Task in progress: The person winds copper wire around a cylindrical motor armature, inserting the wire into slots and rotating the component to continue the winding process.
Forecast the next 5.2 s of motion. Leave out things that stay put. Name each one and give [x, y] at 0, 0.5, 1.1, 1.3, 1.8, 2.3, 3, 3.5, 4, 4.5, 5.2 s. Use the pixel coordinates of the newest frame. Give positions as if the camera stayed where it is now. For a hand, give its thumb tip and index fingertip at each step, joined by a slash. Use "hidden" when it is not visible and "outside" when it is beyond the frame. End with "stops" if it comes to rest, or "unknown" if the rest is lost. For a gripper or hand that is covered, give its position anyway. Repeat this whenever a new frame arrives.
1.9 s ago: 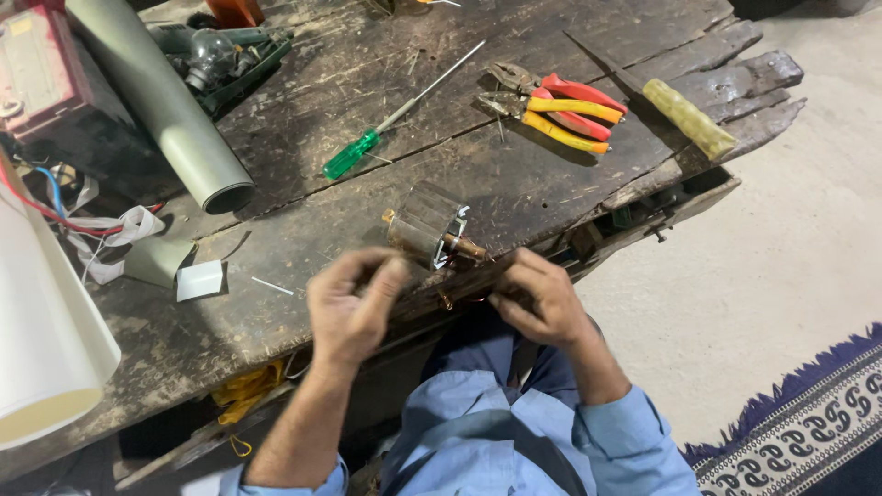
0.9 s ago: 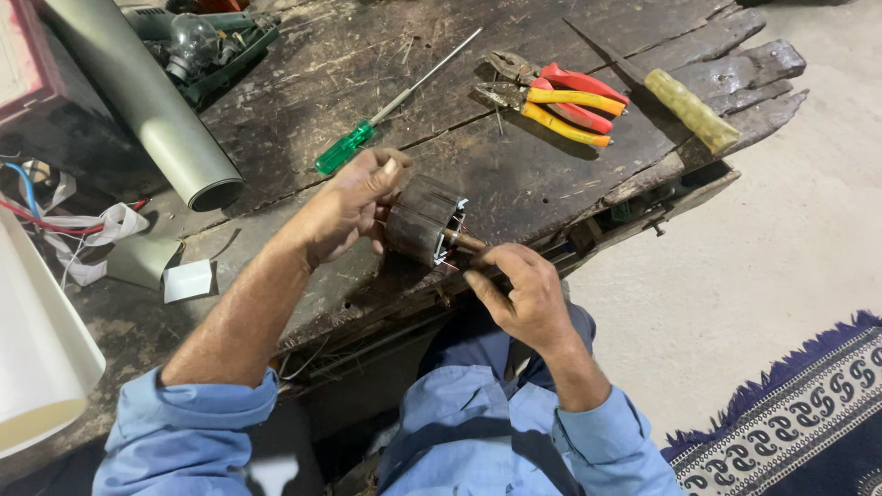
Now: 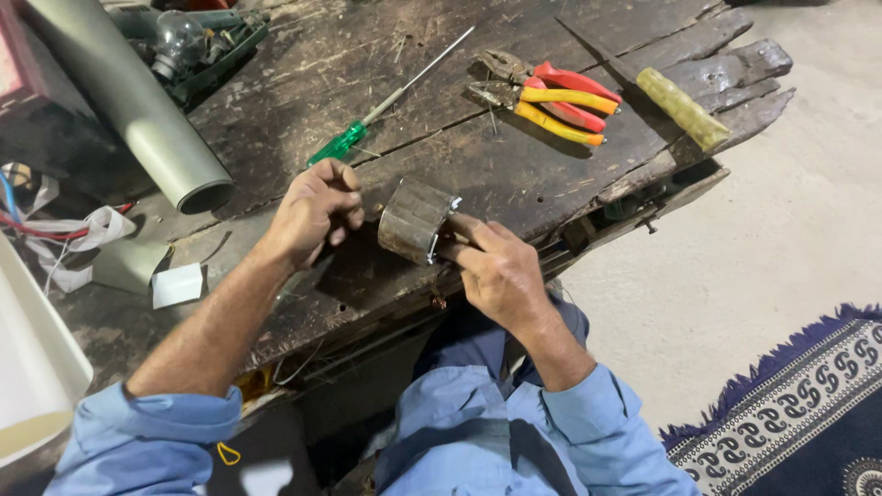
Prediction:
thin copper wire: [444, 248] [365, 215] [457, 225] [453, 228] [498, 268] [501, 293] [504, 294] [517, 300] [451, 256] [451, 256] [477, 270]
left hand: [355, 196]/[352, 184] [339, 210]/[353, 208] [370, 220]/[381, 183] [371, 216]/[380, 183] [368, 218]/[384, 199] [370, 215]/[385, 198] [452, 268]/[466, 200] [449, 263]/[463, 205] [451, 294]/[480, 182] [385, 240]/[352, 105] [503, 389]/[541, 358]
right hand: [466, 260]/[441, 243] [469, 262]/[446, 250] [493, 248]/[478, 218] [489, 254]/[472, 227] [531, 298]/[521, 285] [526, 325]/[520, 312] [526, 328]/[550, 356] [579, 387]/[601, 412] [601, 409]/[617, 381] [445, 310]/[506, 214] [520, 382]/[520, 362]

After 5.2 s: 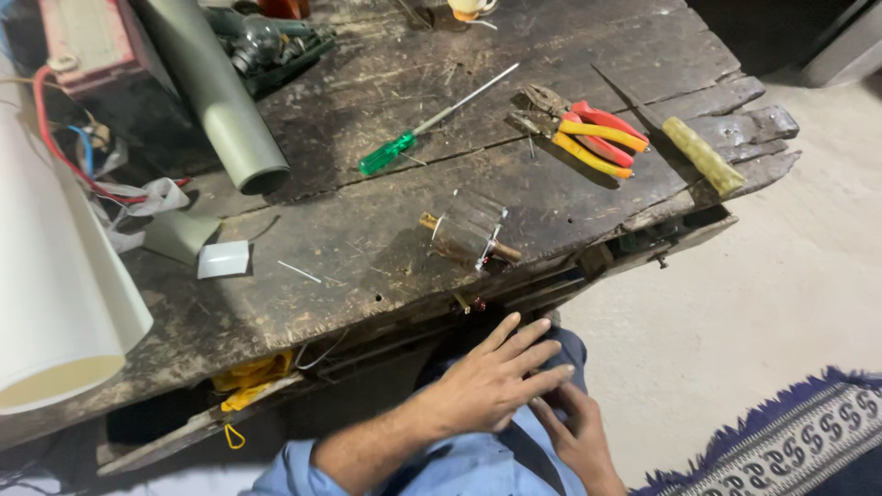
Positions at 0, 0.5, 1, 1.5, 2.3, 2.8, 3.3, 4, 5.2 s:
thin copper wire: [496, 287] [513, 298] [491, 297] [488, 282] [484, 274] [484, 258] [412, 229] [411, 227] [525, 289]
left hand: [519, 399]/[561, 371] [511, 323]/[513, 332] [456, 285]/[463, 287] [457, 206]/[450, 171] [439, 208]/[428, 187] [401, 221]/[391, 193] [397, 227]/[405, 210] [393, 226]/[392, 220] [412, 232]/[422, 214]
right hand: [530, 398]/[531, 380] [535, 288]/[531, 281] [510, 309]/[511, 295] [508, 306]/[518, 300] [493, 278]/[505, 274] [487, 275]/[488, 260] [495, 262]/[499, 246] [500, 260]/[489, 236] [561, 318]/[556, 307]

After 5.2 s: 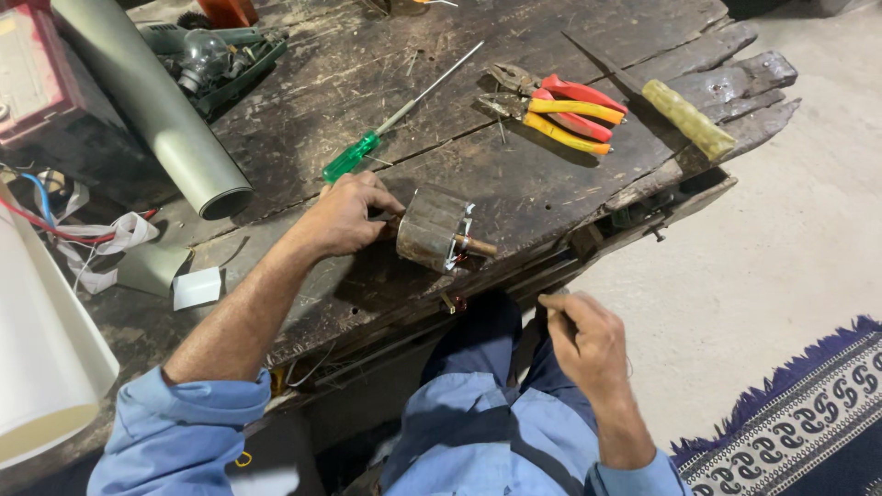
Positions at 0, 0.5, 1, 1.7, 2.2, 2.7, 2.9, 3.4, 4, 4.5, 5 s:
thin copper wire: [513, 281] [515, 287] [517, 302] [565, 439] [482, 303] [477, 291] [486, 291] [469, 279] [461, 264] [378, 212] [460, 239]
left hand: [390, 234]/[400, 213] [449, 284]/[469, 220] [469, 262]/[476, 203] [522, 380]/[557, 323] [476, 321]/[478, 335] [441, 278]/[436, 278] [403, 216]/[378, 181] [413, 172]/[443, 169] [376, 204]/[367, 175] [353, 202]/[350, 193] [374, 221]/[370, 199]
right hand: [551, 309]/[544, 298] [546, 333]/[550, 318] [555, 346]/[583, 374] [621, 490]/[634, 486] [489, 280]/[488, 275] [498, 309]/[503, 299] [509, 295]/[519, 289] [489, 294]/[507, 292] [469, 277]/[475, 266] [488, 258]/[466, 233] [482, 262]/[471, 237]

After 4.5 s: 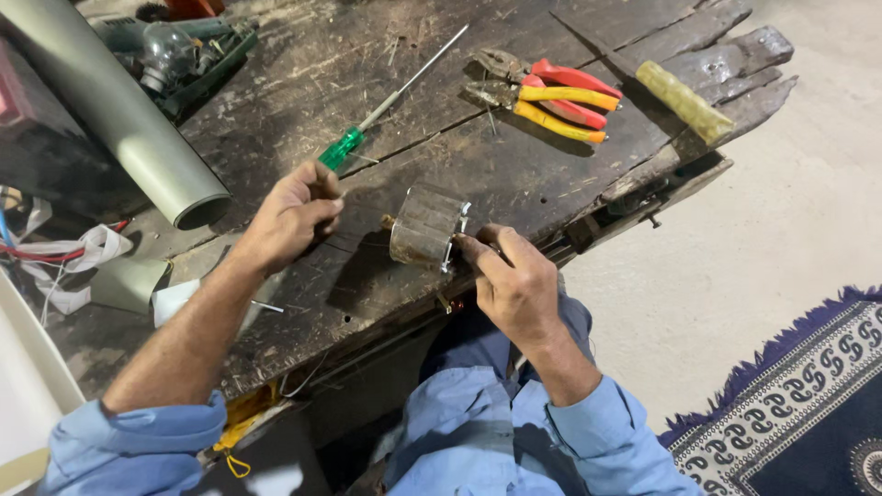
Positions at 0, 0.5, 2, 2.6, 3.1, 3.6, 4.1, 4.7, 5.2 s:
cylindrical motor armature: [427, 227] [427, 226] [433, 236] [434, 234] [450, 233] [478, 245] [502, 247] [462, 227] [445, 214]
thin copper wire: [365, 214] [454, 238] [524, 304] [519, 321] [561, 279] [559, 301] [557, 304] [514, 273] [511, 323]
left hand: [339, 203]/[334, 194] [362, 223]/[356, 199] [454, 291]/[462, 192] [455, 268]/[453, 190] [446, 274]/[442, 184] [520, 235]/[484, 184] [533, 231]/[487, 197] [458, 263]/[464, 186] [453, 275]/[527, 234]
right hand: [484, 258]/[459, 234] [478, 262]/[465, 238] [584, 362]/[594, 364] [630, 414]/[645, 435] [530, 326]/[575, 258] [494, 257]/[499, 182] [503, 254]/[508, 191] [516, 291]/[526, 261] [585, 424]/[581, 404]

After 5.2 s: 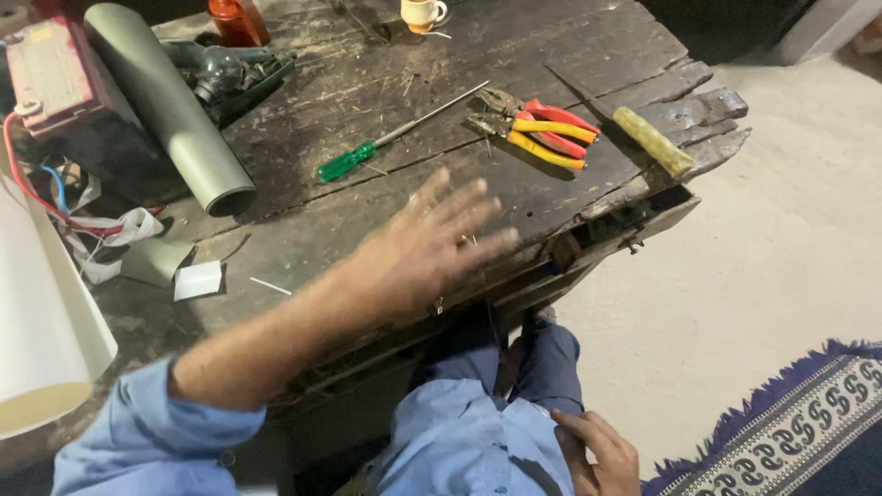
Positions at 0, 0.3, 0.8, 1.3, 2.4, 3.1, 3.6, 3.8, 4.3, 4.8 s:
thin copper wire: [496, 331] [473, 286] [451, 281] [463, 275] [467, 245] [403, 212] [469, 228] [474, 238] [505, 294] [496, 307]
left hand: [444, 273]/[509, 237] [504, 366]/[496, 352] [425, 260]/[427, 257] [438, 221]/[414, 164] [385, 206]/[381, 180] [385, 219]/[392, 214] [406, 221]/[408, 191] [405, 225]/[404, 203] [393, 208]/[419, 189] [460, 267]/[482, 216]
right hand: [560, 431]/[557, 410] [549, 346]/[547, 339] [469, 302]/[468, 286] [483, 284]/[483, 277] [470, 265]/[465, 254] [484, 264]/[480, 252] [503, 244]/[493, 223] [507, 257]/[498, 242] [536, 334]/[530, 315] [527, 365]/[520, 343]

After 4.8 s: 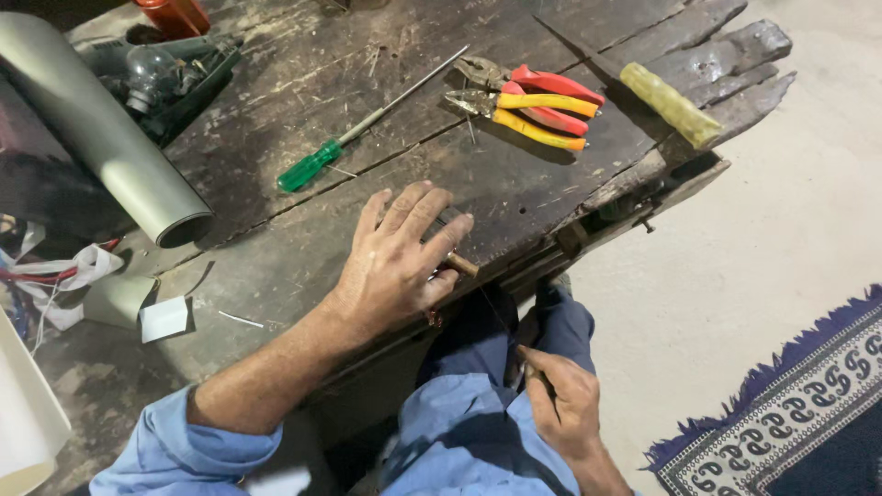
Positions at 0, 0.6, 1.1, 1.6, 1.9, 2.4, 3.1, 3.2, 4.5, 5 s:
cylindrical motor armature: [425, 240] [423, 240] [418, 235] [418, 235] [418, 235] [419, 234] [423, 237] [424, 237] [423, 233] [407, 231]
thin copper wire: [496, 311] [560, 425] [480, 322] [457, 317] [461, 326] [462, 296] [436, 290] [434, 287] [361, 178] [364, 223]
left hand: [447, 277]/[466, 219] [459, 299]/[473, 221] [508, 395]/[509, 385] [367, 278]/[388, 296] [412, 302]/[410, 294] [397, 206]/[401, 164] [405, 217]/[430, 177] [405, 205]/[420, 174] [334, 203]/[343, 196] [346, 225]/[346, 213]
right hand: [534, 374]/[525, 350] [597, 481]/[592, 464] [593, 388]/[612, 383] [484, 316]/[476, 296] [487, 322]/[494, 310] [491, 305]/[505, 301] [454, 299]/[470, 303] [453, 297]/[469, 301] [471, 287]/[461, 278] [428, 275]/[451, 229]

